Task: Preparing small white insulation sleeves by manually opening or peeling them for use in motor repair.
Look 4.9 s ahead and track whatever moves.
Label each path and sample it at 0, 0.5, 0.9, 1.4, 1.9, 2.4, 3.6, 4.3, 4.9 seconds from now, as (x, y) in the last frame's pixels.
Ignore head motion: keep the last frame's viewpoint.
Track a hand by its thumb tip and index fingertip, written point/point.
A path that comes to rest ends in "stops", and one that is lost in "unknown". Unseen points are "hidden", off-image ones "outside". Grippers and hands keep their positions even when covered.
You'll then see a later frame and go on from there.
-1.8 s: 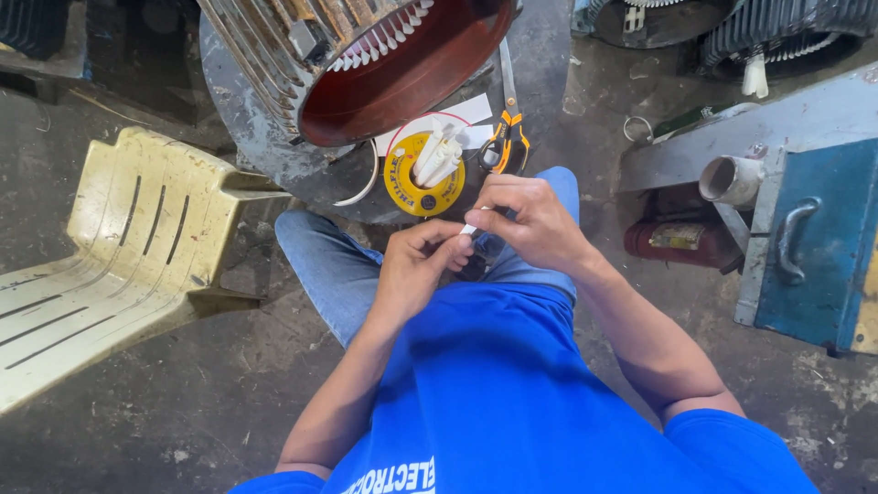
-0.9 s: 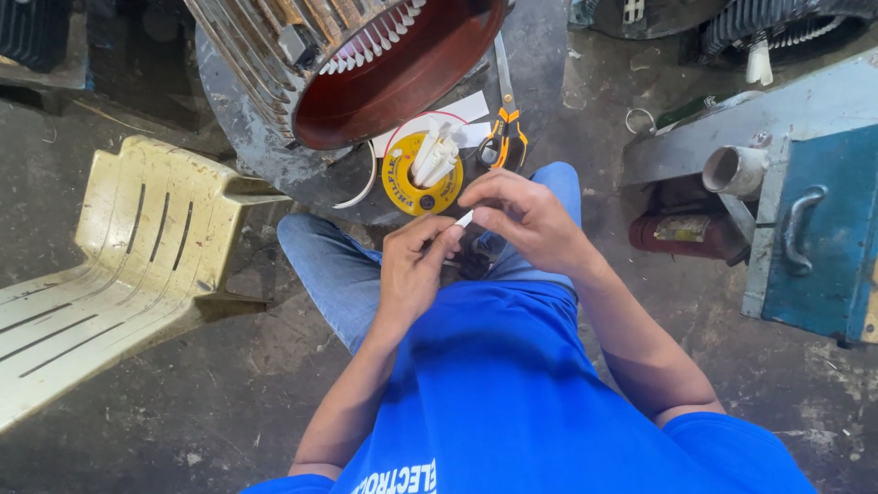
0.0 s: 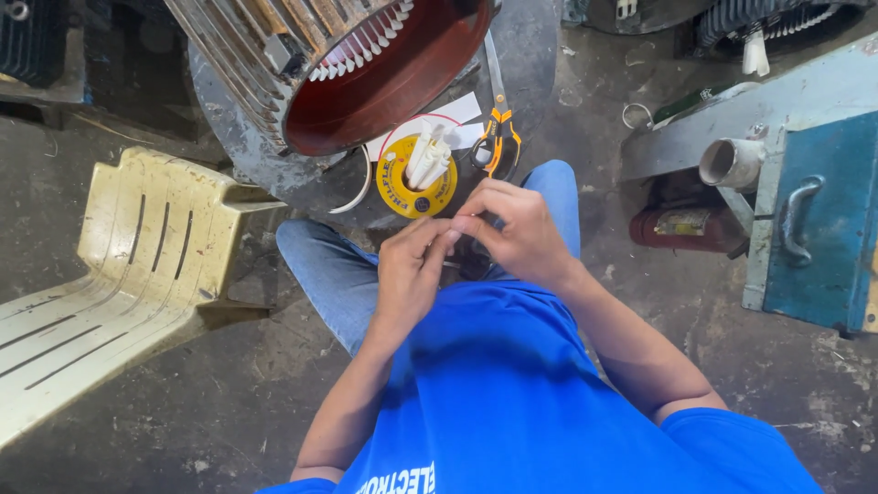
white insulation paper strip: (454, 228) (459, 225) (472, 216) (462, 234) (456, 232) (437, 230) (434, 227) (435, 229) (445, 229)
left hand: (455, 228)/(464, 235) (453, 229)/(468, 233) (439, 220)/(453, 215) (444, 237)/(448, 221) (447, 240)/(456, 227) (429, 235)/(440, 227) (423, 237)/(428, 220) (413, 236)/(423, 227) (437, 234)/(440, 228)
right hand: (449, 218)/(461, 221) (474, 200)/(457, 193) (467, 227)/(458, 208) (463, 242)/(456, 221) (464, 237)/(460, 228) (439, 231)/(440, 232) (441, 229)/(441, 220) (452, 229)/(448, 218) (448, 226)/(446, 224)

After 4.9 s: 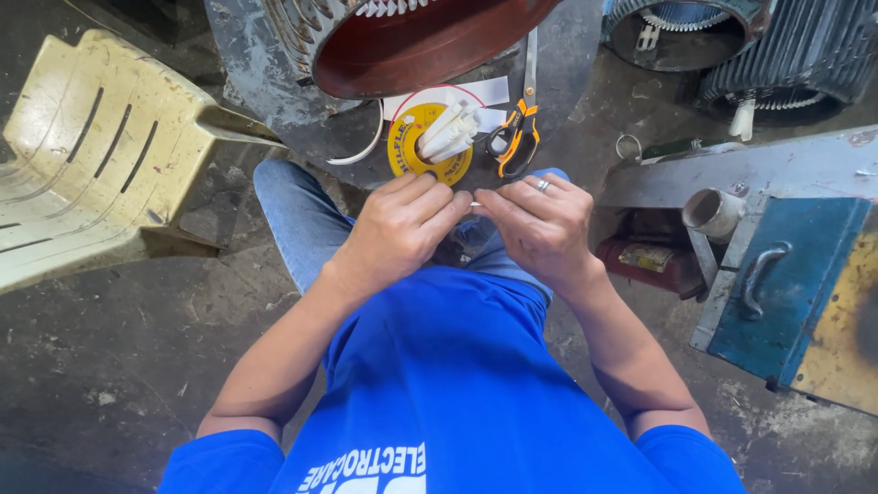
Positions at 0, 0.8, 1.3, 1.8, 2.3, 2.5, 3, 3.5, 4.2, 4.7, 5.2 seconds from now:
white insulation paper strip: (475, 204) (483, 208) (487, 205) (487, 204) (497, 206) (498, 208) (489, 207) (472, 222) (432, 138) hidden hidden
left hand: (466, 207)/(466, 202) (476, 211)/(470, 207) (481, 203)/(482, 191) (478, 207)/(480, 204) (499, 209)/(500, 195) (495, 206)/(497, 203) (489, 207)/(491, 202) (469, 223)/(472, 217) (355, 169)/(349, 160) (370, 160)/(360, 164) (361, 158)/(357, 170)
right hand: (481, 201)/(476, 200) (488, 202)/(485, 204) (494, 203)/(491, 196) (494, 197)/(488, 197) (505, 206)/(506, 195) (505, 203)/(500, 203) (500, 210)/(501, 193) (483, 220)/(482, 215) (446, 133)/(435, 99) (459, 180)/(468, 142) (462, 221)/(470, 185)

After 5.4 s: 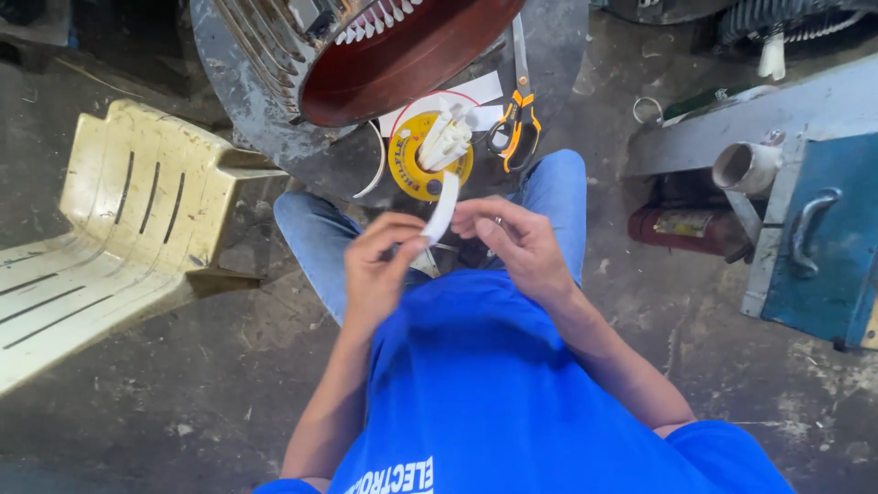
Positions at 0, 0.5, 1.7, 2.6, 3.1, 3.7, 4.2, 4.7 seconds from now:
white insulation paper strip: (443, 209) (466, 237) (453, 232) (457, 232) (453, 226) (450, 226) (454, 231) (461, 240)
left hand: (431, 238)/(431, 242) (450, 230)/(452, 224) (449, 232)/(455, 225) (450, 230)/(455, 231) (444, 220)/(450, 224) (446, 227)/(453, 225) (444, 229)/(453, 238) (454, 242)/(466, 251)
right hand: (477, 223)/(458, 210) (477, 227)/(467, 223) (459, 240)/(456, 236) (464, 239)/(459, 235) (463, 232)/(459, 229) (456, 234)/(449, 229) (461, 236)/(459, 233) (468, 247)/(462, 242)

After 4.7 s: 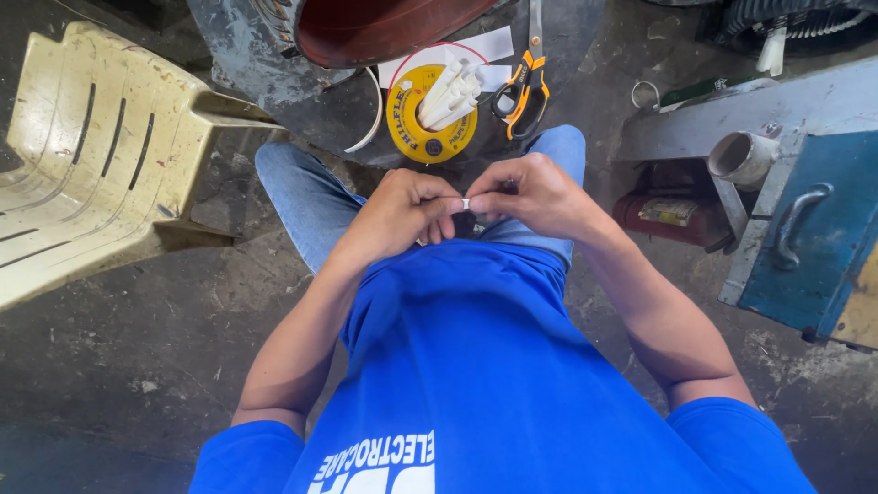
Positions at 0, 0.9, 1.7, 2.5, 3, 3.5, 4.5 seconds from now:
white insulation paper strip: (465, 203) (476, 203) (474, 199) (476, 193) (474, 193) (487, 186) (488, 198)
left hand: (458, 204)/(469, 216) (468, 202)/(475, 218) (465, 202)/(473, 218) (470, 197)/(481, 203) (473, 198)/(484, 204) (479, 189)/(490, 208) (488, 196)/(492, 216)
right hand: (471, 211)/(465, 206) (483, 203)/(479, 204) (479, 196)/(480, 195) (480, 192)/(482, 188) (474, 182)/(483, 192) (489, 166)/(496, 178) (482, 185)/(493, 190)

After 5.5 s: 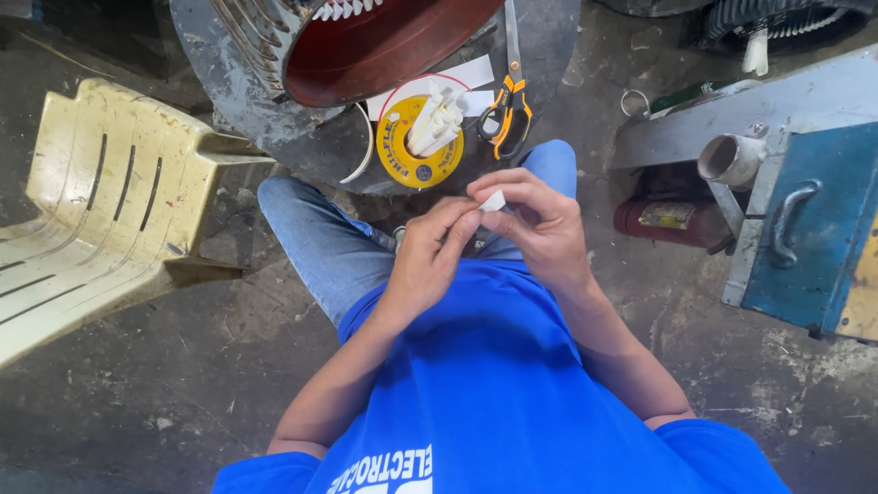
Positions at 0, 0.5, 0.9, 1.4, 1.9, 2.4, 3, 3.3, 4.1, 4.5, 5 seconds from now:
white insulation paper strip: (491, 203) (456, 209) (449, 196) (444, 199) (440, 195) (442, 206) (446, 210) (449, 205) (458, 208) stops
left hand: (475, 212)/(493, 209) (444, 209)/(450, 191) (442, 203)/(448, 182) (439, 200)/(450, 194) (438, 205)/(436, 179) (432, 206)/(440, 202) (438, 212)/(442, 203) (440, 206)/(447, 205) (448, 204)/(459, 206) (459, 219)/(458, 195) (455, 209)/(454, 210)
right hand: (479, 217)/(474, 194) (463, 217)/(460, 195) (454, 201)/(451, 184) (454, 192)/(443, 197) (455, 197)/(450, 188) (444, 204)/(441, 200) (453, 211)/(447, 203) (452, 203)/(452, 202) (460, 199)/(459, 203) (472, 210)/(469, 199) (467, 200)/(465, 203)

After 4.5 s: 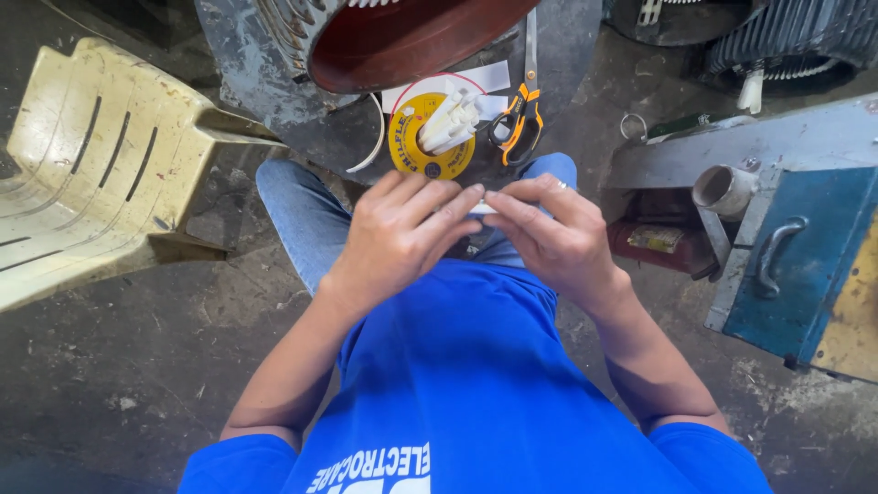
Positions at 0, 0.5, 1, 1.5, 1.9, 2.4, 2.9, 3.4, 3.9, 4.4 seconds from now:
white insulation paper strip: (481, 209) (481, 208) (486, 206) (480, 193) (480, 189) (473, 190) (472, 181) (455, 116) hidden hidden
left hand: (480, 217)/(480, 194) (474, 207)/(471, 209) (482, 208)/(480, 198) (463, 195)/(464, 185) (476, 194)/(475, 185) (475, 193)/(471, 185) (470, 194)/(450, 176) (366, 170)/(357, 160) (378, 163)/(367, 152) (376, 159)/(365, 158)
right hand: (491, 211)/(489, 199) (487, 200)/(484, 203) (490, 207)/(488, 198) (483, 196)/(482, 181) (488, 193)/(485, 184) (479, 191)/(478, 181) (500, 179)/(498, 178) (480, 122)/(481, 126) (431, 133)/(433, 118) (426, 157)/(444, 85)

